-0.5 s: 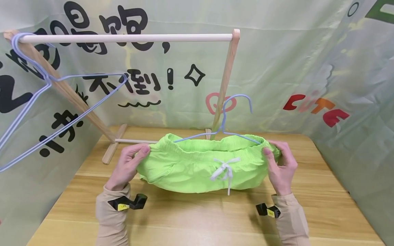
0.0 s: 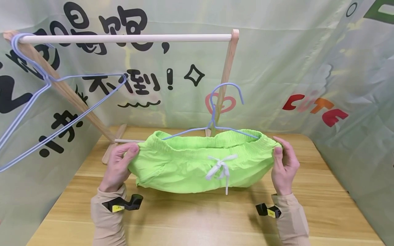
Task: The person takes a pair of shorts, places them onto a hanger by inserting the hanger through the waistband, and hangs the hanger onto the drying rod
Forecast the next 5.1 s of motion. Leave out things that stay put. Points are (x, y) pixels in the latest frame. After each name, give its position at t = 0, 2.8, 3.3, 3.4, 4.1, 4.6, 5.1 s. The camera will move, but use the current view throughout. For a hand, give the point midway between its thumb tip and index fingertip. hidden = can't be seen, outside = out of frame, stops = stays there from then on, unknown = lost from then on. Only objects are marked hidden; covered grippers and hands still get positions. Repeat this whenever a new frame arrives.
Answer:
lime green shorts: (203, 164) hidden (138, 150) (138, 150) (162, 141) (174, 138) (181, 134)
light blue wire hanger: (212, 125) hidden (123, 72) (124, 71) (159, 68) (175, 67) (181, 64)

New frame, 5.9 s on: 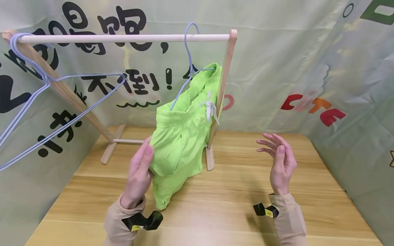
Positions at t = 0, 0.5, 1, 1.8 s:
light blue wire hanger: (192, 71) (200, 75) stops
left hand: (159, 139) (169, 142) (176, 144) (171, 145)

